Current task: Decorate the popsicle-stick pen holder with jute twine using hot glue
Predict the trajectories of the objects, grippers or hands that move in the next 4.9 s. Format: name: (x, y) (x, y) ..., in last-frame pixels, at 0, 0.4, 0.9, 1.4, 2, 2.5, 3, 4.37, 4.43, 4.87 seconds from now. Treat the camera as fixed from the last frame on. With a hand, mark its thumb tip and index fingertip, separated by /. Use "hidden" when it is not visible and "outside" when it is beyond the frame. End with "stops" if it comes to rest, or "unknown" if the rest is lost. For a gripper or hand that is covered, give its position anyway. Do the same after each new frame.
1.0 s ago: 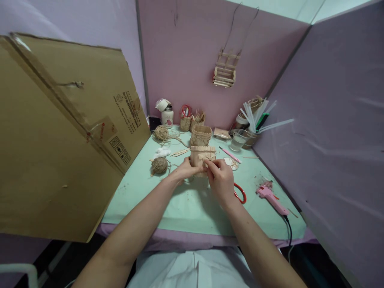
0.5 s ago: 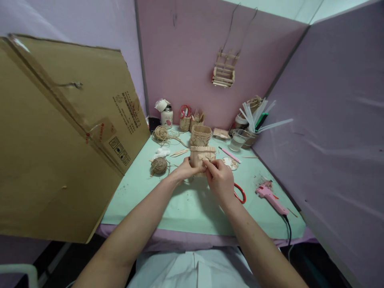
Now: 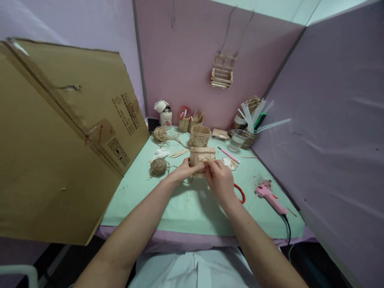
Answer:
right hand: (207, 165)/(204, 164) (208, 167)/(203, 165) (208, 169)/(203, 167) (207, 169)/(202, 164) (207, 169)/(202, 163) (205, 172)/(203, 162) (209, 172)/(207, 163) (211, 171)/(209, 162) (214, 170)/(213, 163) (214, 174)/(217, 168)

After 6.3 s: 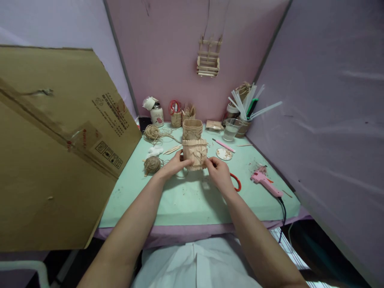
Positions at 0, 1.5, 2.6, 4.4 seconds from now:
pink hot glue gun: (264, 182) (264, 182) (264, 182) (269, 167)
right hand: (206, 160)/(204, 166) (202, 160)/(203, 163) (205, 155)/(207, 157) (272, 171)/(260, 169)

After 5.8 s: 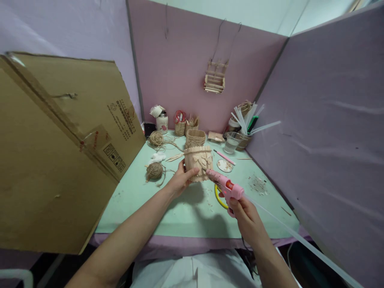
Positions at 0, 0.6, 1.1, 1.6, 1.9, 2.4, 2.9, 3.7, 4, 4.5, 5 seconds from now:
popsicle-stick pen holder with twine trim: (199, 164) (199, 164) (199, 165) (198, 165) (198, 164) (196, 163) (193, 158) (197, 163) stops
pink hot glue gun: (229, 190) (229, 191) (229, 190) (230, 191) (230, 190) (230, 191) (253, 180) (254, 194) stops
left hand: (199, 167)/(192, 158) (199, 168)/(192, 158) (199, 168)/(192, 158) (200, 168)/(192, 158) (200, 168)/(190, 156) (200, 170)/(185, 152) (194, 161)/(186, 156) (198, 166)/(192, 159) stops
right hand: (230, 195)/(218, 193) (231, 196)/(220, 197) (231, 195)/(220, 196) (231, 195)/(220, 197) (231, 196)/(220, 197) (231, 195)/(220, 198) (253, 186)/(249, 184) (208, 170)/(207, 169) (207, 170)/(206, 172) (205, 174)/(203, 172) (209, 177)/(206, 169)

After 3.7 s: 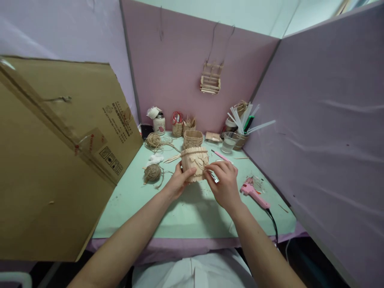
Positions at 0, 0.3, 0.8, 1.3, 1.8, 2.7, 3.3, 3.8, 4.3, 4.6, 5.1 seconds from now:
right hand: (206, 171)/(205, 169) (204, 170)/(203, 172) (203, 174)/(201, 172) (207, 178)/(203, 170) (206, 179)/(203, 172) (209, 179)/(212, 171) (210, 171)/(210, 178) (211, 171)/(208, 173) (210, 172)/(206, 175) (211, 173)/(207, 174) (210, 170)/(207, 173)

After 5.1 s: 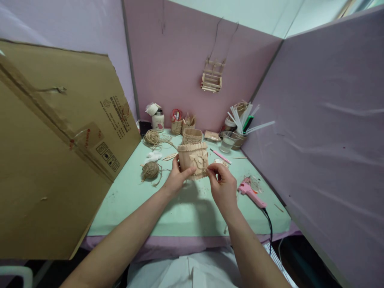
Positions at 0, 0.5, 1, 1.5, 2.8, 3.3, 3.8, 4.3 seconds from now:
left hand: (195, 167)/(184, 153) (196, 166)/(186, 154) (196, 167)/(186, 154) (195, 167)/(187, 154) (198, 169)/(193, 158) (200, 172)/(190, 158) stops
right hand: (210, 169)/(207, 172) (209, 169)/(206, 171) (209, 169)/(204, 169) (209, 168)/(207, 172) (201, 167)/(206, 156) (202, 168)/(205, 160) (201, 172)/(207, 161) (203, 169)/(207, 163)

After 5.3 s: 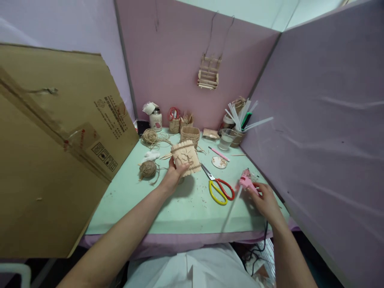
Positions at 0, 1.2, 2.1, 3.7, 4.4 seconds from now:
pink hot glue gun: (247, 184) (221, 187) (220, 187) (220, 189) (246, 186)
right hand: (248, 186)/(249, 183) (222, 191)/(214, 200) (223, 193)/(215, 198) (221, 194)/(213, 195) (246, 187)/(250, 188)

